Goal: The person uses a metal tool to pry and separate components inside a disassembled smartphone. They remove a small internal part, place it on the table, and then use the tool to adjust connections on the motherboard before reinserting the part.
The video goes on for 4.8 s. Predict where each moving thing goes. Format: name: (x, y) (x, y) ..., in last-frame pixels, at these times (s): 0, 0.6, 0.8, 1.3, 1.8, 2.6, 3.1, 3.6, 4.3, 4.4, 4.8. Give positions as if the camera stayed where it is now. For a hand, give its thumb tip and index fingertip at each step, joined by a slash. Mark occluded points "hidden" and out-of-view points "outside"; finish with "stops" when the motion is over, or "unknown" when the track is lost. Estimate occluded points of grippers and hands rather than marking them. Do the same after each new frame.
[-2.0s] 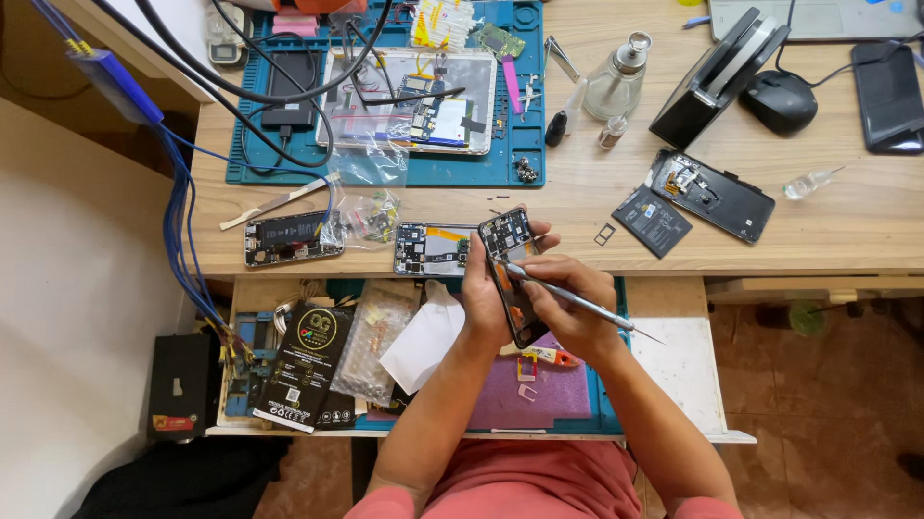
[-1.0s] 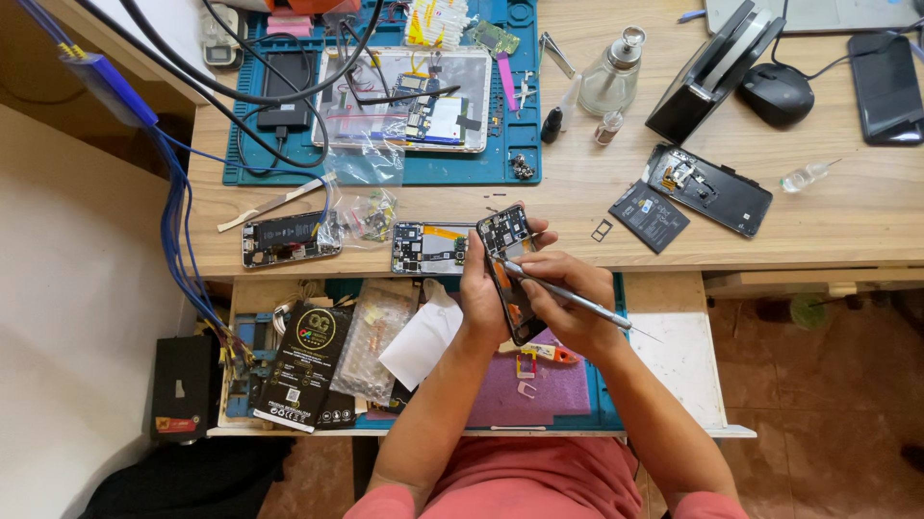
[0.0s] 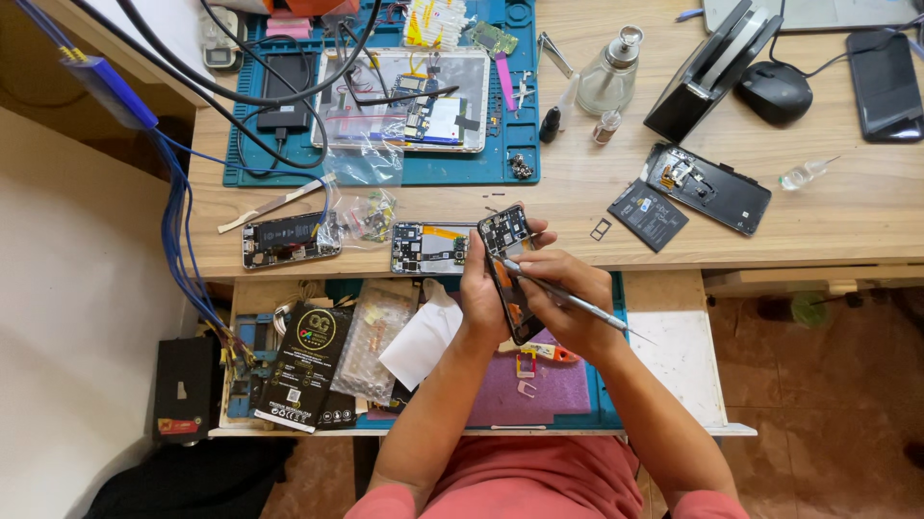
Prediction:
long silver scalpel-like pry tool: (570, 298) (575, 299) (571, 302) (569, 303) (586, 303) (583, 316) (581, 299) stops
left hand: (469, 230)/(534, 220) (477, 234)/(538, 224) (474, 232)/(536, 222) (470, 230)/(535, 220) (483, 230)/(539, 220) (477, 241)/(518, 206) stops
right hand: (518, 279)/(519, 271) (520, 277)/(521, 269) (517, 279)/(518, 270) (514, 279)/(516, 272) (526, 282)/(532, 271) (531, 289)/(533, 286) (527, 282)/(530, 272) stops

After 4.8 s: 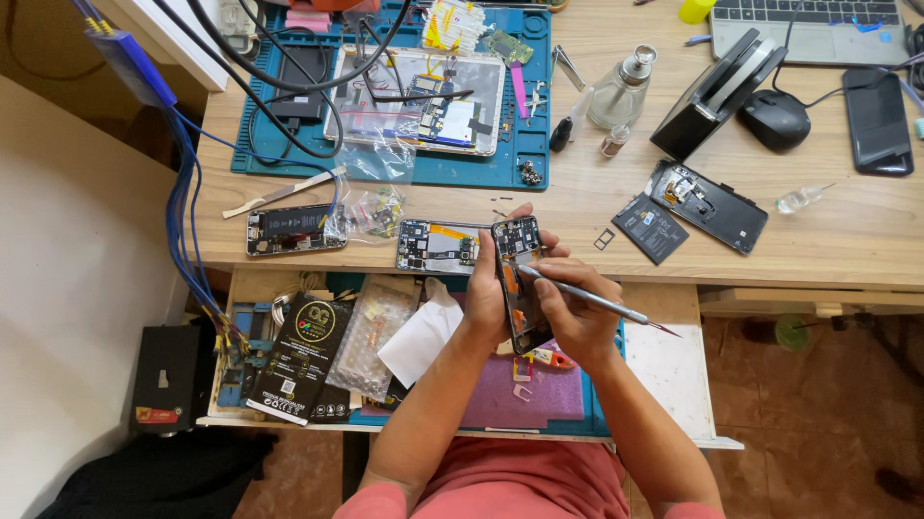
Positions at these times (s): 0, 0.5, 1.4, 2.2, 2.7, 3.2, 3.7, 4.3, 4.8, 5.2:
black phone frame with orange tape strips: (523, 284) (524, 285) (525, 285) (524, 287) (520, 286) (506, 275) (502, 271) (538, 258) (570, 232) (568, 236)
long silver scalpel-like pry tool: (589, 297) (589, 297) (592, 293) (594, 294) (598, 297) (576, 320) (562, 321) (589, 287) (616, 252) (613, 254)
left hand: (480, 237)/(527, 210) (482, 236)/(530, 211) (483, 234)/(530, 214) (484, 235)/(527, 214) (480, 233)/(527, 213) (453, 236)/(495, 204) (449, 238)/(486, 205) (496, 210)/(539, 201) (532, 180)/(577, 176) (530, 185)/(573, 179)
right hand: (540, 280)/(543, 271) (536, 280)/(539, 271) (542, 277)/(547, 268) (543, 279)/(547, 269) (548, 280)/(549, 270) (525, 302)/(527, 290) (512, 300)/(515, 288) (545, 258)/(553, 251) (580, 221)/(587, 215) (578, 222)/(582, 214)

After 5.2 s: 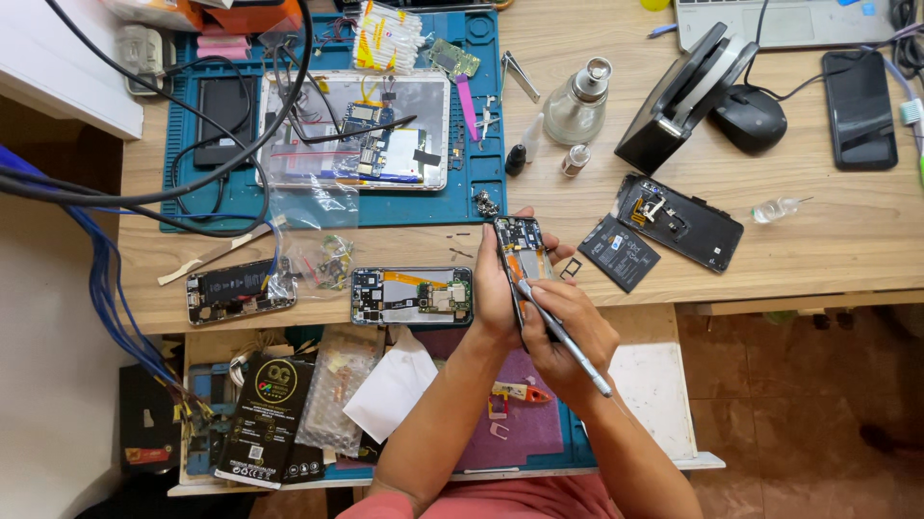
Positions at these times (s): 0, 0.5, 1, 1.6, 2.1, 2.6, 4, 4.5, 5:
long silver scalpel-like pry tool: (564, 339) (559, 341) (560, 343) (557, 350) (558, 348) (559, 349) (556, 355) (567, 352) (556, 362)

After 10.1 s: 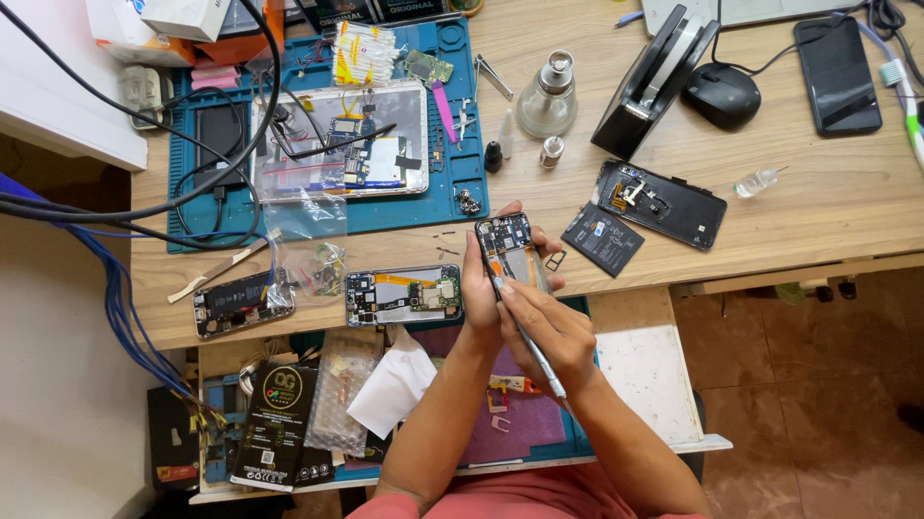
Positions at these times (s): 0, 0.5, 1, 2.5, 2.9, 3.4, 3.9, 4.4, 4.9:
black phone frame with orange tape strips: (514, 278) (514, 285) (516, 309) (498, 287) (516, 256) (522, 250) stops
long silver scalpel-like pry tool: (531, 342) (580, 344) (548, 282) (639, 270) (672, 279) (662, 278) (657, 283) (604, 284) (590, 268)
tiny flex cable part: hidden hidden hidden (579, 280) (606, 287) (598, 286) (595, 291) (554, 303) (479, 289)
left hand: (472, 233)/(518, 208) (467, 235)/(518, 209) (465, 268)/(522, 232) (465, 243)/(491, 221) (513, 209)/(531, 203) (545, 210)/(505, 183) (550, 235)/(513, 197) (553, 302)/(557, 291) (473, 285)/(476, 282)
right hand: (501, 304)/(498, 291) (547, 308)/(541, 296) (510, 288)/(507, 279) (593, 276)/(590, 275) (620, 282)/(617, 281) (610, 285)/(607, 286) (607, 285)/(604, 290) (561, 292)/(561, 296) (594, 273)/(593, 258)

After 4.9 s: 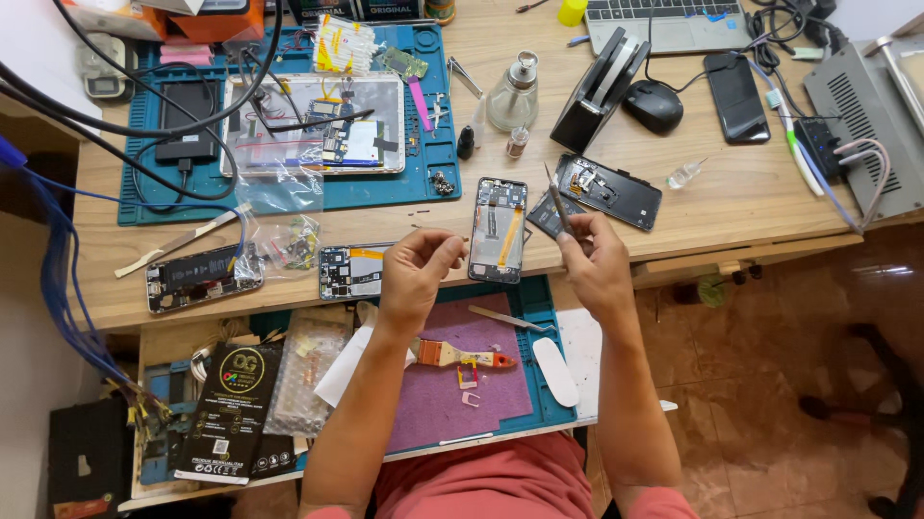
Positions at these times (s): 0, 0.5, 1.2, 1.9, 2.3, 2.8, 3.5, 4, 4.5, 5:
long silver scalpel-like pry tool: (564, 222) (531, 220) (525, 227) stops
tiny flex cable part: (465, 244) (432, 249) (431, 254) (426, 251) (417, 240) (421, 241) stops
curved metal tweezers: (504, 317) (504, 317) (504, 317) (504, 331) (498, 255) (460, 274) stops
left hand: (459, 240)/(463, 237) (426, 247)/(427, 244) (422, 251)/(423, 249) (417, 249)/(415, 248) (412, 246)/(408, 247) (417, 251)/(414, 247) stops
right hand: (564, 235)/(563, 224) (528, 233)/(542, 224) (533, 227)/(547, 217) (500, 339)/(493, 330) (502, 283)/(506, 244) (463, 280)/(450, 266) stops

